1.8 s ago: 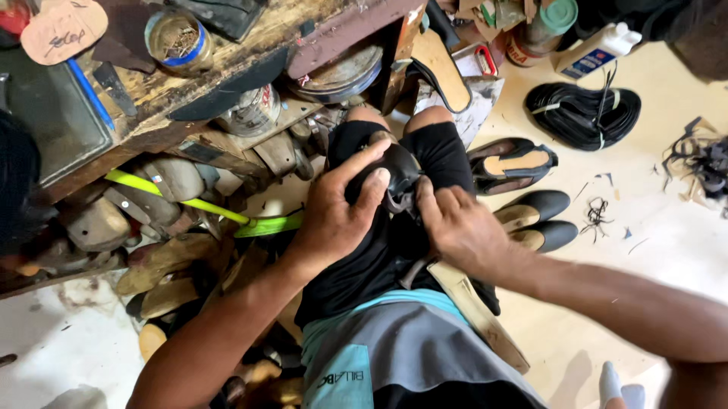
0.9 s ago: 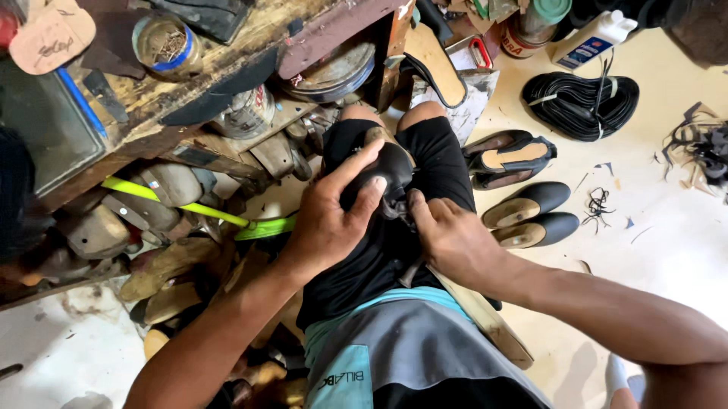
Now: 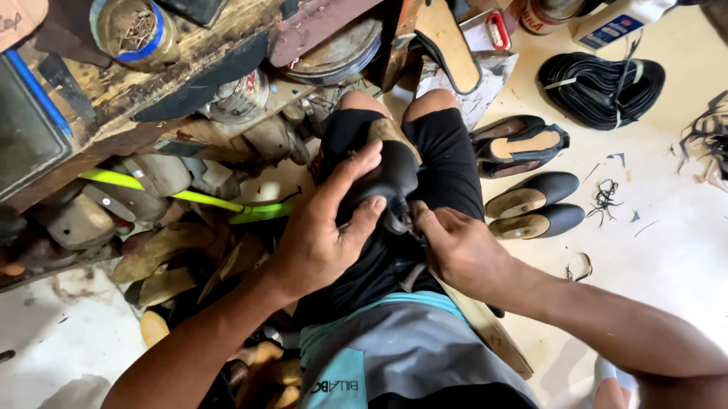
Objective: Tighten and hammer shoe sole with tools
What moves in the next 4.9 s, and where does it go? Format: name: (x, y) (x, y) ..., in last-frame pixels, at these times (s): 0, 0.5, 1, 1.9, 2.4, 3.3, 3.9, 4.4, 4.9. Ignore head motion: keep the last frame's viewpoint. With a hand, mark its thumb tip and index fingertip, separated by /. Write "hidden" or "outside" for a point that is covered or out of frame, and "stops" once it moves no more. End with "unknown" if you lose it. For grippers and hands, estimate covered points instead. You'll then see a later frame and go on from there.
black leather shoe on a last with tan insole: (389, 170) (387, 172) (370, 173) (375, 188) (394, 193) (387, 200) (346, 189) (353, 188) (354, 190)
black metal pincers: (407, 227) (397, 222) (431, 38) outside stops
cobbler's hammer with wooden handle: (472, 312) (472, 312) (472, 312) (472, 312) (556, 204) (454, 109) (316, 169) (319, 152) (372, 138)
left hand: (378, 200)/(378, 148) (376, 201)/(379, 145) (351, 201)/(356, 154) (376, 123)/(355, 101) (398, 153)/(373, 120) (377, 151)/(348, 119) (317, 168)/(287, 153) (329, 184)/(300, 157) (332, 185)/(299, 157)
right hand: (428, 236)/(416, 206) (407, 239)/(401, 220) (425, 89)/(438, 47) (444, 238)/(446, 215) (537, 236)/(532, 212) (467, 167)/(453, 111) (355, 197)/(351, 149) (386, 193)/(410, 172) (410, 216)/(397, 173)

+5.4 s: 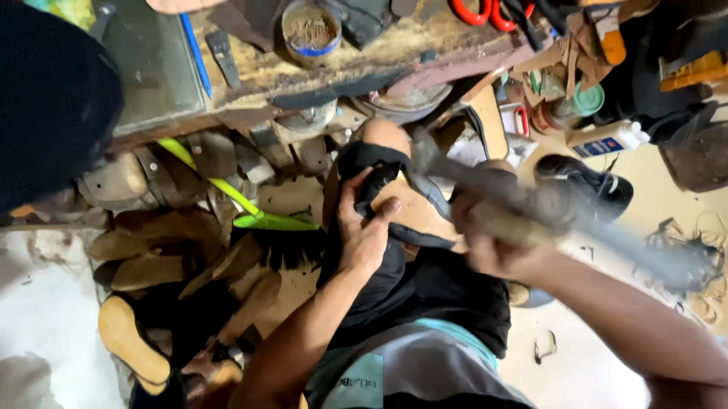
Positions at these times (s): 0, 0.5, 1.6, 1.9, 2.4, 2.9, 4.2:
black leather shoe on a last with tan insole: (412, 209) (404, 213) (464, 231) (465, 233) (435, 212) (484, 222) (450, 214)
black metal pincers: (529, 18) (529, 18) (529, 18) (529, 18) (529, 18) (529, 18) outside
cobbler's hammer with wooden handle: (518, 214) (436, 215) (579, 205) (591, 202) (525, 291) (486, 327) (486, 327)
left hand: (398, 199)/(373, 169) (395, 196)/(370, 170) (466, 222)/(461, 197) (471, 222)/(459, 196) (441, 212)/(427, 169) (522, 195)/(511, 138) (480, 188)/(478, 133)
right hand: (434, 235)/(430, 211) (429, 232)/(440, 232) (561, 254)/(552, 211) (582, 249)/(559, 210) (520, 303)/(510, 318) (511, 203)/(522, 183) (502, 33)/outside

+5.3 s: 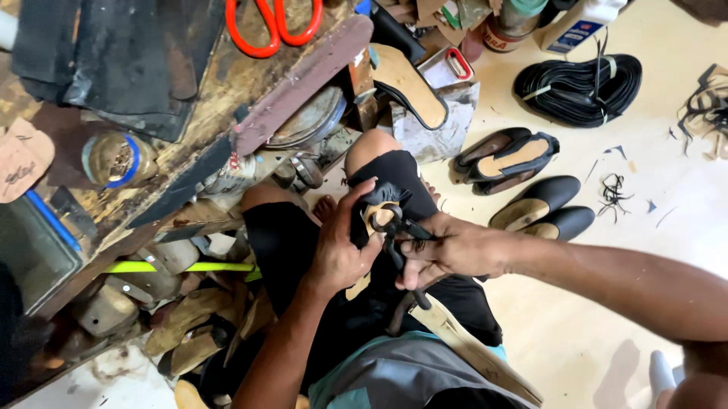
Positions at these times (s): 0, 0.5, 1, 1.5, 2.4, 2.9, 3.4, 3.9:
black leather shoe on a last with tan insole: (373, 222) (379, 222) (377, 224) (360, 222) (402, 207) (385, 219) (399, 222) (390, 215)
black metal pincers: (400, 241) (412, 222) (415, 222) (418, 282) (466, 221) (431, 228) (440, 233) (412, 226)
left hand: (376, 230)/(369, 181) (386, 231)/(383, 199) (385, 229)/(378, 200) (367, 220)/(336, 154) (398, 228)/(412, 174) (388, 218)/(379, 158) (404, 226)/(405, 195) (397, 218)/(397, 186)
right hand: (398, 252)/(398, 269) (417, 242)/(428, 248) (415, 237)/(449, 242) (431, 285)/(445, 316) (441, 221)/(472, 250) (417, 232)/(433, 254) (438, 238)/(451, 267) (452, 249)/(453, 237)

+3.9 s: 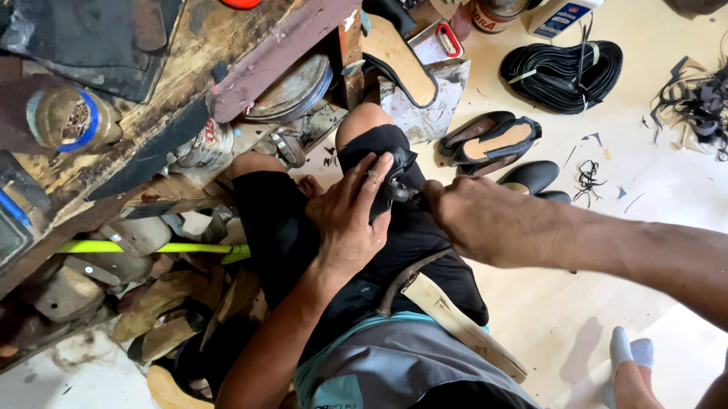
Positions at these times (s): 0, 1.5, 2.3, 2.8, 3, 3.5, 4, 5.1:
black leather shoe on a last with tan insole: (383, 187) (368, 195) (374, 188) (371, 188) (372, 186) (373, 191) (361, 205) (348, 206)
black metal pincers: (409, 195) (404, 183) (398, 193) (399, 186) (397, 186) (401, 193) (396, 178) (380, 189)
left hand: (389, 191)/(392, 156) (355, 195)/(362, 153) (361, 184)/(366, 147) (355, 183)/(365, 146) (361, 179)/(369, 143) (359, 181)/(370, 146) (348, 181)/(369, 151) (328, 175)/(355, 149)
right hand: (446, 223)/(447, 211) (441, 199)/(446, 191) (425, 191)/(415, 171) (430, 197)/(421, 174) (431, 189)/(409, 166) (441, 202)/(418, 177) (411, 194)/(446, 200) (376, 205)/(412, 228)

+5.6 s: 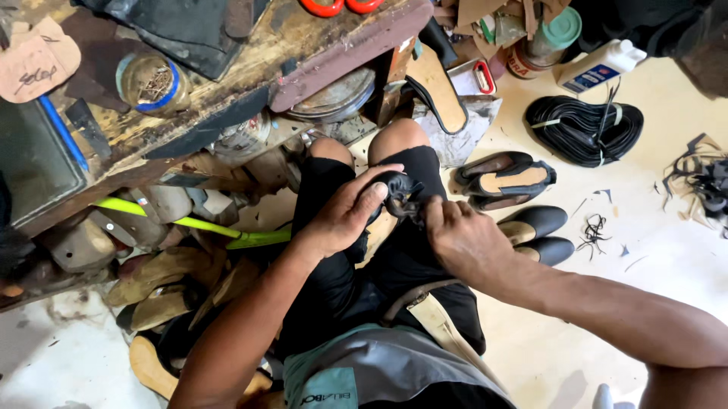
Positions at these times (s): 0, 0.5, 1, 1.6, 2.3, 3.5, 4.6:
black leather shoe on a last with tan insole: (383, 214) (377, 216) (384, 220) (378, 223) (378, 220) (357, 222) (404, 191)
black metal pincers: (412, 210) (415, 206) (408, 222) (413, 215) (409, 228) hidden outside
cobbler's hammer with wooden handle: (439, 327) (439, 327) (439, 327) (439, 327) (439, 327) (439, 327) (478, 328)
left hand: (379, 185)/(401, 165) (367, 191)/(397, 172) (373, 195)/(398, 174) (368, 197)/(396, 179) (375, 200)/(395, 178) (342, 203)/(342, 185) (468, 195)/(456, 165)
right hand: (441, 223)/(437, 198) (413, 225)/(430, 246) (428, 242)/(421, 219) (416, 236)/(431, 257) (414, 238)/(421, 237) unknown

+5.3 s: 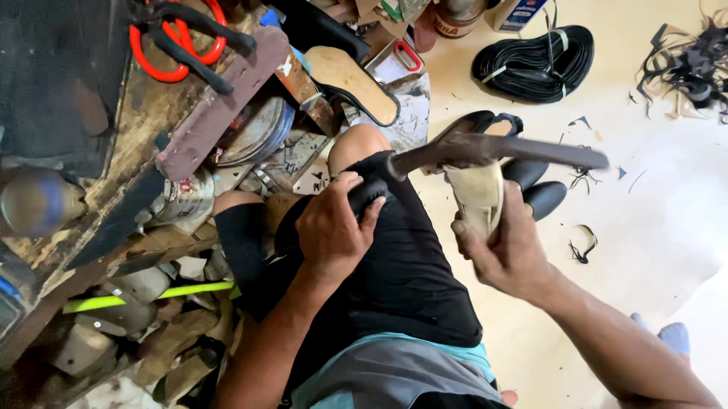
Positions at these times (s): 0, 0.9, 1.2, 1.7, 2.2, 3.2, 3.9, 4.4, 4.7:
black leather shoe on a last with tan insole: (330, 207) (341, 191) (312, 241) (309, 239) (311, 235) (312, 240) (298, 242) (277, 261) (312, 210)
black metal pincers: (182, 34) (182, 34) (182, 34) (182, 34) (182, 34) (182, 34) (182, 34) (182, 34) (167, 8)
cobbler's hammer with wooden handle: (478, 191) (457, 196) (399, 203) (302, 193) (304, 202) (381, 197) (408, 272) (393, 342) (393, 342)
left hand: (384, 194)/(357, 171) (374, 181)/(347, 157) (284, 190)/(272, 187) (287, 198)/(278, 188) (307, 207)/(288, 187) (306, 207)/(283, 172) (299, 237)/(265, 192) (281, 243)/(260, 177) (331, 204)/(316, 163)
right hand: (453, 227)/(465, 184) (448, 221)/(447, 203) (405, 225)/(411, 193) (324, 211)/(321, 177) (329, 218)/(329, 205) (373, 211)/(352, 181) (420, 296)/(431, 302) (330, 158)/(322, 149) (187, 67)/(173, 19)

